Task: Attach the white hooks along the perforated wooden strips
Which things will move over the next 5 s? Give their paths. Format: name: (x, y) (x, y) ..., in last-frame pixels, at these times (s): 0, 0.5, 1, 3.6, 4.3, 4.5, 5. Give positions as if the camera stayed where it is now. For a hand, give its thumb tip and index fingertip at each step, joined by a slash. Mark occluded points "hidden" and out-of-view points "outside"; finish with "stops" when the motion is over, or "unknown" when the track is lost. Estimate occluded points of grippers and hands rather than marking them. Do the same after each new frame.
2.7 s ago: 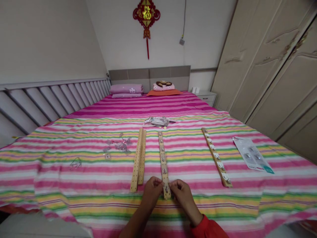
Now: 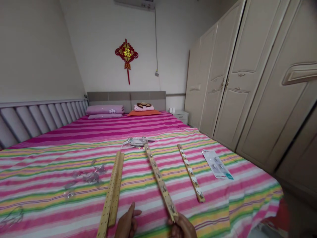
perforated wooden strip: (110, 194) (110, 194) (110, 194) (113, 180) (111, 190) stops
perforated wooden strip: (117, 186) (117, 186) (117, 186) (117, 179) (129, 183) stops
left hand: (133, 201)/(141, 213) (134, 202)/(141, 213) (134, 202)/(140, 213) (110, 192)/(109, 192) (109, 191)/(108, 192) (92, 191)/(93, 193) (67, 194)/(67, 200)

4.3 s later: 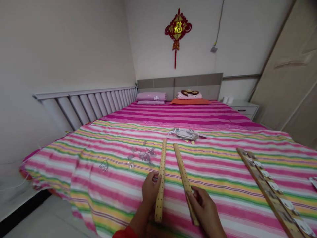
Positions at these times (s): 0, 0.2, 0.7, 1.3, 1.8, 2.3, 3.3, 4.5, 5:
clear adhesive hook: (131, 165) (131, 165) (131, 165) (156, 175) (200, 201) (203, 213) (215, 177) (187, 149) (184, 146)
left hand: (161, 175)/(159, 175) (148, 170)/(148, 171) (130, 163)/(130, 168) (154, 170)/(153, 170) (195, 192)/(198, 193) (200, 201)/(201, 203) (186, 166)/(182, 165) (185, 146)/(183, 148) (181, 145)/(181, 147)
right hand: (188, 192)/(190, 187) (189, 192)/(190, 189) (192, 194)/(191, 196) (198, 193)/(196, 194) (204, 192)/(198, 192) (202, 200)/(199, 201) (218, 174)/(218, 176) (188, 146)/(190, 149) (186, 144)/(187, 147)

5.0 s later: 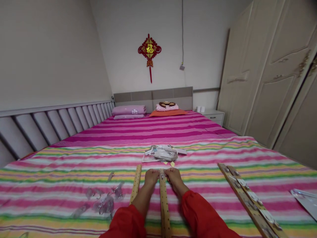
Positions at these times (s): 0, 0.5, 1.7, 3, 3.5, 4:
clear adhesive hook: hidden hidden hidden (90, 232) outside outside
left hand: (159, 172)/(159, 175) (160, 173)/(159, 177) (161, 177)/(161, 178) (99, 234)/(102, 230) outside outside

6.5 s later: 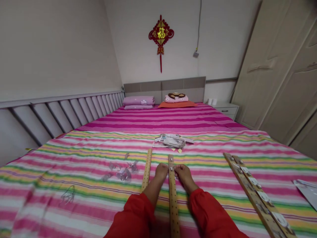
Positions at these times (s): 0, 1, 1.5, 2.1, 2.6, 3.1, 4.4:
clear adhesive hook: hidden hidden (124, 162) (124, 180) (131, 191) (139, 186) (138, 191)
clear adhesive hook: hidden hidden hidden hidden (122, 188) (120, 183) (129, 189)
left hand: (170, 168)/(169, 169) (127, 166)/(129, 167) (123, 165)/(123, 166) (122, 185)/(122, 184) (124, 194)/(125, 194) (118, 191)/(124, 186) (130, 191)/(128, 199)
right hand: (174, 167)/(176, 168) (179, 185)/(179, 190) (178, 186)/(179, 190) (169, 185)/(170, 188) (136, 187)/(136, 192) (145, 181)/(144, 186) (142, 187)/(143, 191)

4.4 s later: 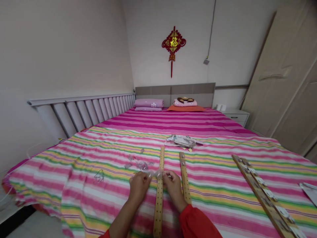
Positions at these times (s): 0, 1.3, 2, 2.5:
clear adhesive hook: (159, 175) (179, 190) (180, 187) (180, 185)
left hand: (150, 176)/(149, 182) (182, 196)/(178, 179) (179, 189)/(174, 188) (176, 185)/(176, 188)
right hand: (163, 171)/(163, 176) (178, 194)/(181, 196) (184, 191)/(185, 193) (182, 193)/(180, 198)

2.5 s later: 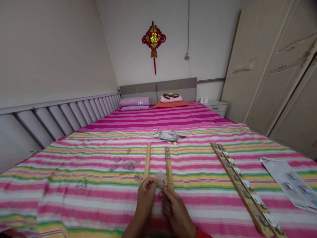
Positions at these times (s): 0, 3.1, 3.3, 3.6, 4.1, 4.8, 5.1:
clear adhesive hook: (161, 178) (168, 166) stops
clear adhesive hook: (138, 177) (138, 177) (138, 177) (138, 177) (136, 178) (140, 182) (155, 194)
left hand: (157, 180)/(158, 182) (168, 160)/(165, 165) (166, 156)/(165, 165) (142, 160)/(141, 165) (134, 177)/(138, 173) (141, 181)/(141, 184) (157, 196)/(157, 194)
right hand: (163, 186)/(162, 191) (170, 162)/(174, 166) (171, 161)/(174, 166) (174, 163)/(175, 167) (182, 178)/(182, 184) (174, 192)/(175, 201) (170, 203)/(171, 201)

